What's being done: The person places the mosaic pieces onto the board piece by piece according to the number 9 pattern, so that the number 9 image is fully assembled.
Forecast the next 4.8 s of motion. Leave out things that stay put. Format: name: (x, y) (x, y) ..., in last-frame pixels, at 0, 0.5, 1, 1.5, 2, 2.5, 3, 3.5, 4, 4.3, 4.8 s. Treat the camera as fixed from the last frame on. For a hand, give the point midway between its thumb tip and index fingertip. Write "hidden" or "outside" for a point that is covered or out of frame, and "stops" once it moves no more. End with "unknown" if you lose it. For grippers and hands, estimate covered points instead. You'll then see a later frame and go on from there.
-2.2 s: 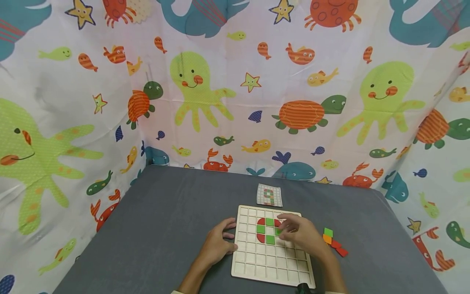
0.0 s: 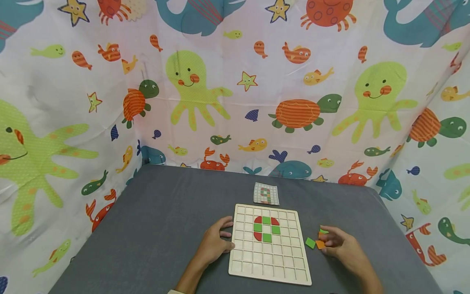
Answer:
orange square tile: (320, 244) (321, 246) (315, 238) (301, 235) (288, 237) (283, 238) (281, 239) (280, 239) stops
right hand: (322, 237) (322, 239) (317, 233) (303, 229) (290, 231) (285, 232) (283, 234) (282, 233) (281, 233) (282, 232) (292, 227)

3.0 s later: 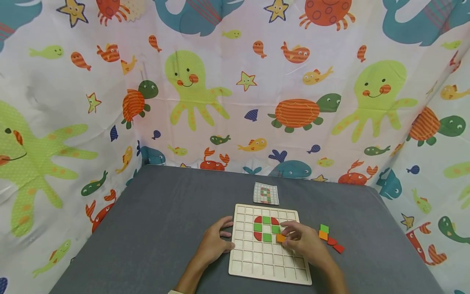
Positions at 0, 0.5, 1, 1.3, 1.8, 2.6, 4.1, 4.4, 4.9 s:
green square tile: hidden hidden hidden hidden hidden (311, 242) (312, 240) (309, 239) (301, 237)
right hand: (283, 233) (282, 233) (281, 232) (282, 232) (292, 227) (311, 227) (313, 235) (312, 232) (303, 231)

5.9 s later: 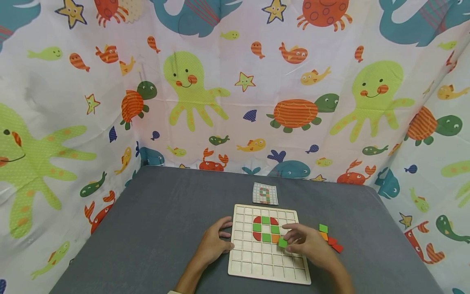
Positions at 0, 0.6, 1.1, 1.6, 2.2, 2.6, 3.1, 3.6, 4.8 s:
right hand: (284, 237) (281, 241) (280, 242) (280, 240) (288, 229) (297, 224) (315, 219) (323, 223) (325, 224)

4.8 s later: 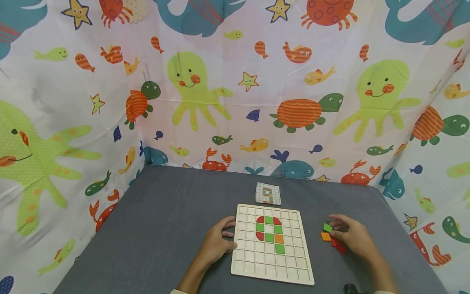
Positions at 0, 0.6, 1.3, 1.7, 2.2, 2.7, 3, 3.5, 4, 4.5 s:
green square tile: (328, 228) (322, 232) (306, 237) (297, 244) (288, 254) (285, 259) stops
right hand: (329, 225) (324, 229) (307, 233) (297, 240) (288, 250) (284, 254) (283, 256) (281, 255) (283, 248) (299, 236)

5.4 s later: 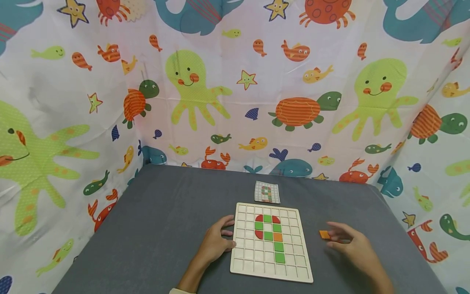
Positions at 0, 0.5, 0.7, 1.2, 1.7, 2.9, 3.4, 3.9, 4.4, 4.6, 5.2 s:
red quarter-circle tile: (340, 247) (340, 247) (340, 247) (337, 249) (335, 251) (335, 254) (332, 250) (318, 245) (303, 251) (298, 255) (287, 262)
right hand: (327, 232) (340, 236) (341, 237) (341, 240) (336, 242) (330, 246) (329, 243) (315, 237) (299, 243) (293, 247) (281, 255)

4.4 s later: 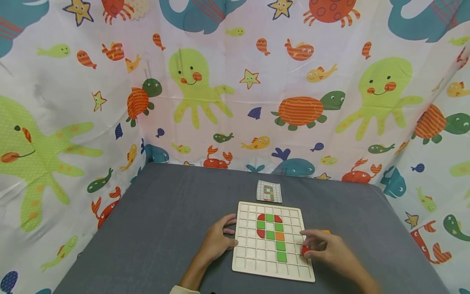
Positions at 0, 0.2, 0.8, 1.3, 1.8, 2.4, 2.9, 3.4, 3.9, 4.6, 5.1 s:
red quarter-circle tile: (305, 251) (300, 254) (289, 261) (284, 265) stops
right hand: (301, 242) (295, 246) (283, 254) (279, 258) (281, 260) (281, 260) (281, 260) (278, 261) (287, 238) (304, 219) (313, 219)

